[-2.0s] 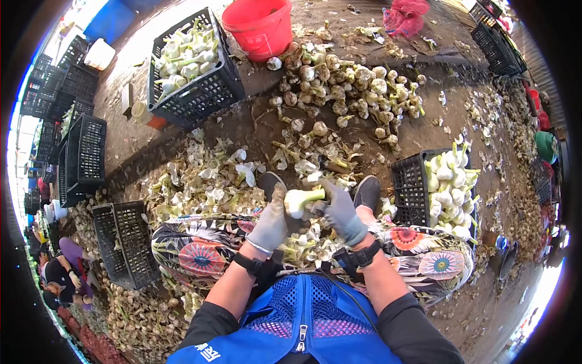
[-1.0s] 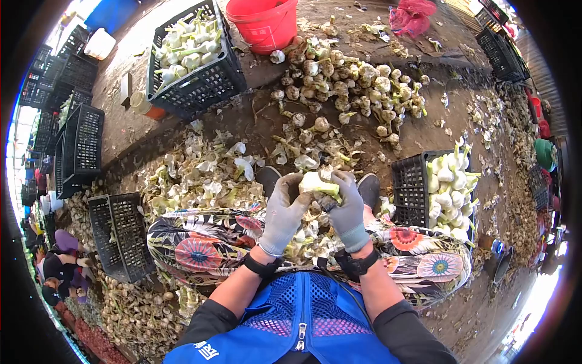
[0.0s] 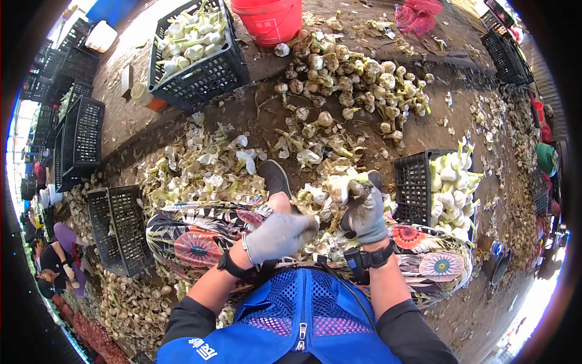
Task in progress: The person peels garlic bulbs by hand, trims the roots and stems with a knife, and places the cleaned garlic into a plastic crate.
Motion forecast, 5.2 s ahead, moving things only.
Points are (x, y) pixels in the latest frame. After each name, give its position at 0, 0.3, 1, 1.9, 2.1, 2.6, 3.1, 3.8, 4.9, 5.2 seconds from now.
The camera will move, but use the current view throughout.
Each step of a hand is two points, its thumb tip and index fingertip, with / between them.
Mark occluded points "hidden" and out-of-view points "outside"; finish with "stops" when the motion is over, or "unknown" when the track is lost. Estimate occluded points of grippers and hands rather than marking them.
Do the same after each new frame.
white garlic bulb with thick green stem: (340, 187) (325, 191) (321, 199) (374, 187) (460, 214) hidden hidden hidden hidden hidden
large garlic bulb with short stem: (325, 119) (325, 119) (325, 119) (325, 119) (325, 119) (325, 119) (335, 124) (297, 173) (308, 206) (296, 216)
small dark knife: (356, 190) (349, 200) (345, 200) hidden hidden hidden hidden (321, 178) hidden hidden
left hand: (312, 227)/(310, 222) (308, 195)/(311, 186) (304, 209)/(303, 206) (329, 207)/(326, 207) (316, 191)/(315, 186) (310, 184)/(308, 183) (309, 177)/(301, 164) (306, 179)/(290, 156) (286, 192)/(316, 193) (284, 204)/(299, 196)
right hand: (354, 188)/(348, 178) (339, 191)/(339, 174) (343, 194)/(335, 188) (394, 182)/(387, 178) (462, 193)/(464, 194) (403, 136)/(398, 127) (333, 128)/(334, 120) (320, 176)/(317, 166) (337, 195)/(332, 178) (317, 206)/(319, 179)

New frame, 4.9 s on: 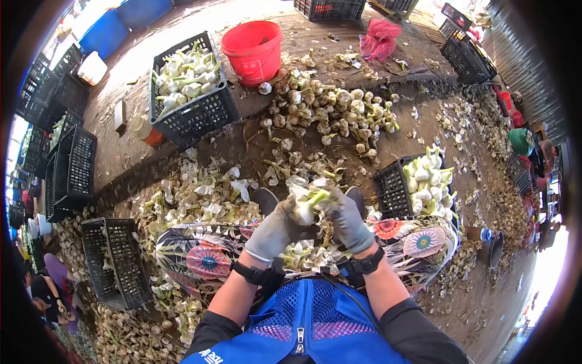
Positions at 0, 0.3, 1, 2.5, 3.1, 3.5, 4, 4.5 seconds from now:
large garlic bulb with short stem: (306, 208) (297, 216) (333, 210) (337, 226) (336, 224) (425, 205) hidden hidden
left hand: (287, 196)/(311, 198) (288, 206)/(298, 200) (270, 212)/(263, 197) (334, 251)/(333, 247) (345, 241)/(335, 237) (332, 210)/(334, 204) (329, 211)/(327, 203) (307, 203)/(300, 192)
right hand: (328, 198)/(322, 186) (314, 205)/(312, 186) (351, 191)/(342, 188) (343, 209)/(341, 208) (350, 201)/(347, 200) (435, 191)/(436, 187) (464, 206)/(463, 203) (348, 158)/(342, 147)

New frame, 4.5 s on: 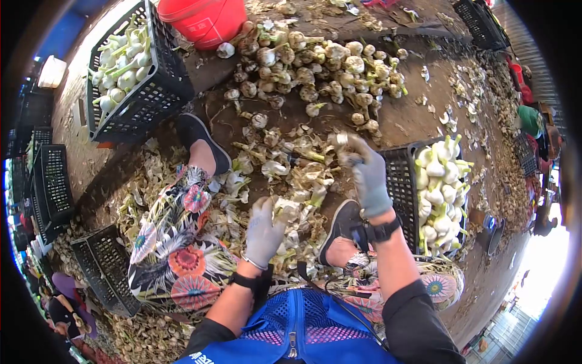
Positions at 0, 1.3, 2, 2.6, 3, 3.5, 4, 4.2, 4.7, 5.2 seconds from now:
garlic bulb with dirty skin: (272, 137) (273, 211) (273, 246) (296, 241) (317, 217) (294, 230) (307, 227) (314, 220) (323, 210) (318, 215)
small dark knife: hidden (303, 223) hidden hidden hidden (313, 256) (320, 260) hidden hidden hidden
left hand: (285, 216)/(276, 199) (274, 238)/(267, 206) (262, 243)/(287, 261) (281, 252)/(284, 246) (280, 277)/(267, 257) (272, 259)/(277, 236) (289, 289)/(288, 282) (283, 271)/(274, 261) (285, 260)/(277, 239) (261, 251)/(272, 249)
right hand: (340, 159)/(332, 142) (296, 221)/(292, 209) (301, 258)/(286, 251) (311, 249)/(304, 237) (342, 233)/(333, 226) (307, 251)/(300, 240) (324, 239)/(314, 227) (331, 231)/(321, 220) (342, 218)/(326, 211) (331, 224)/(311, 215)

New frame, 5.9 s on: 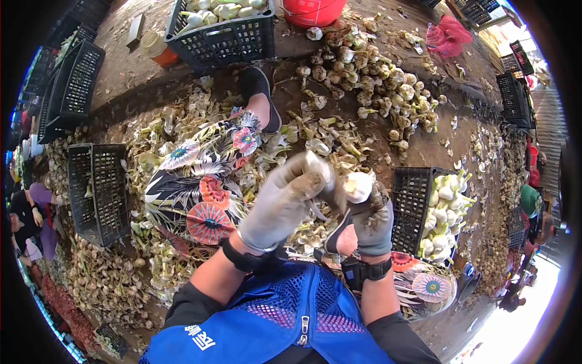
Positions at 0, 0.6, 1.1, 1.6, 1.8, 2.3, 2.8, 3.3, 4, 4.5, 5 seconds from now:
garlic bulb with dirty skin: (357, 187) (320, 180) (316, 183) (290, 38) outside hidden hidden hidden hidden hidden hidden
garlic bulb with pale stem: (319, 102) (319, 102) (319, 102) (319, 102) (319, 102) (315, 118) (307, 149) (307, 168) (316, 191) (337, 188) (335, 196)
small dark knife: hidden hidden hidden hidden hidden hidden (323, 153) (327, 173) (335, 194) (359, 187) (354, 189)
left hand: (325, 179)/(334, 174) (328, 197)/(318, 164) (324, 193)/(320, 170) (259, 36)/(288, 37) (259, 30)/(272, 32) (306, 132)/(300, 128) (323, 155)/(312, 134) (306, 165)/(313, 152) (309, 174)/(325, 173) (324, 198)/(327, 180) (327, 189)/(324, 182)
right hand: (374, 191)/(366, 180) (337, 200)/(336, 181) (332, 194)/(327, 177) (337, 183)/(333, 179) (342, 141)/(341, 137) (319, 127)/(317, 111) (327, 154)/(320, 143) (323, 169)/(319, 153) (332, 188)/(331, 168) (361, 176)/(356, 175) (353, 181)/(345, 179)

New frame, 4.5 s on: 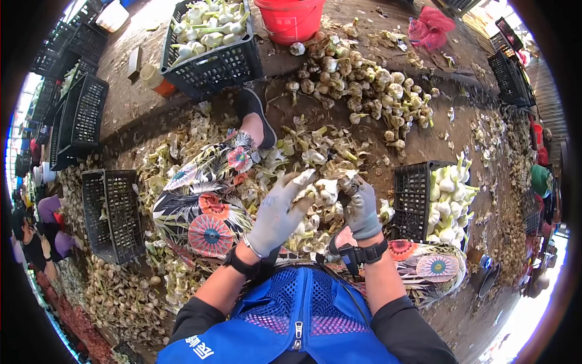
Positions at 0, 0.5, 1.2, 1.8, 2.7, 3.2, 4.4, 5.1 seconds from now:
garlic bulb with pale stem: (326, 191) (322, 199) (304, 181) (293, 185) (292, 187) hidden (259, 169) (281, 176)
small dark knife: (346, 187) (341, 190) (328, 194) (322, 199) (321, 180) hidden hidden hidden
left hand: (310, 201)/(311, 184) (312, 192)/(311, 187) (304, 176)/(306, 164) (286, 172)/(296, 173) (286, 171)/(294, 164) (273, 174)/(286, 159) (252, 150)/(267, 141) (269, 160)/(282, 159)
right hand: (347, 177)/(343, 177) (338, 182)/(332, 182) (330, 182)/(324, 181) (323, 196)/(320, 190) (320, 177)/(322, 160) (265, 207)/(269, 166) (332, 156)/(307, 164) (349, 145)/(321, 145)

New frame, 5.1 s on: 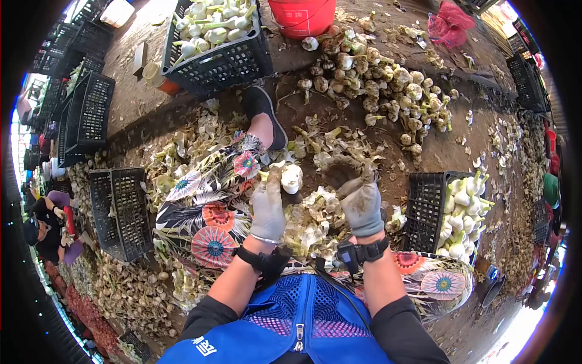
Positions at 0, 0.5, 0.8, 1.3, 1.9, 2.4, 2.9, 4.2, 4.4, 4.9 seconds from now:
garlic bulb with pale stem: (291, 178) (251, 20) (284, 86) stops
small garlic bulb with long green stem: (306, 85) (306, 85) (306, 85) (314, 93) (334, 145) (320, 178) (325, 271) (326, 196) (328, 191) (332, 205)
small dark knife: hidden hidden (374, 131) (353, 145) (349, 152) (341, 191) hidden (352, 199) stops
left hand: (276, 172)/(290, 170) (231, 51)/(250, 43) (292, 91)/(294, 92) (312, 103)/(310, 89) (345, 153)/(323, 137) (319, 189)/(310, 159) (315, 242)/(339, 250) (309, 206)/(314, 188) (310, 203)/(312, 184) (314, 204)/(319, 191)
right hand: (364, 158)/(333, 158) (357, 167)/(355, 163) (373, 132)/(369, 124) (363, 136)/(361, 132) (349, 149)/(345, 142) (339, 190)/(333, 168) (336, 229)/(329, 207) (343, 198)/(340, 181) (347, 194)/(344, 178) (344, 190)/(340, 181)

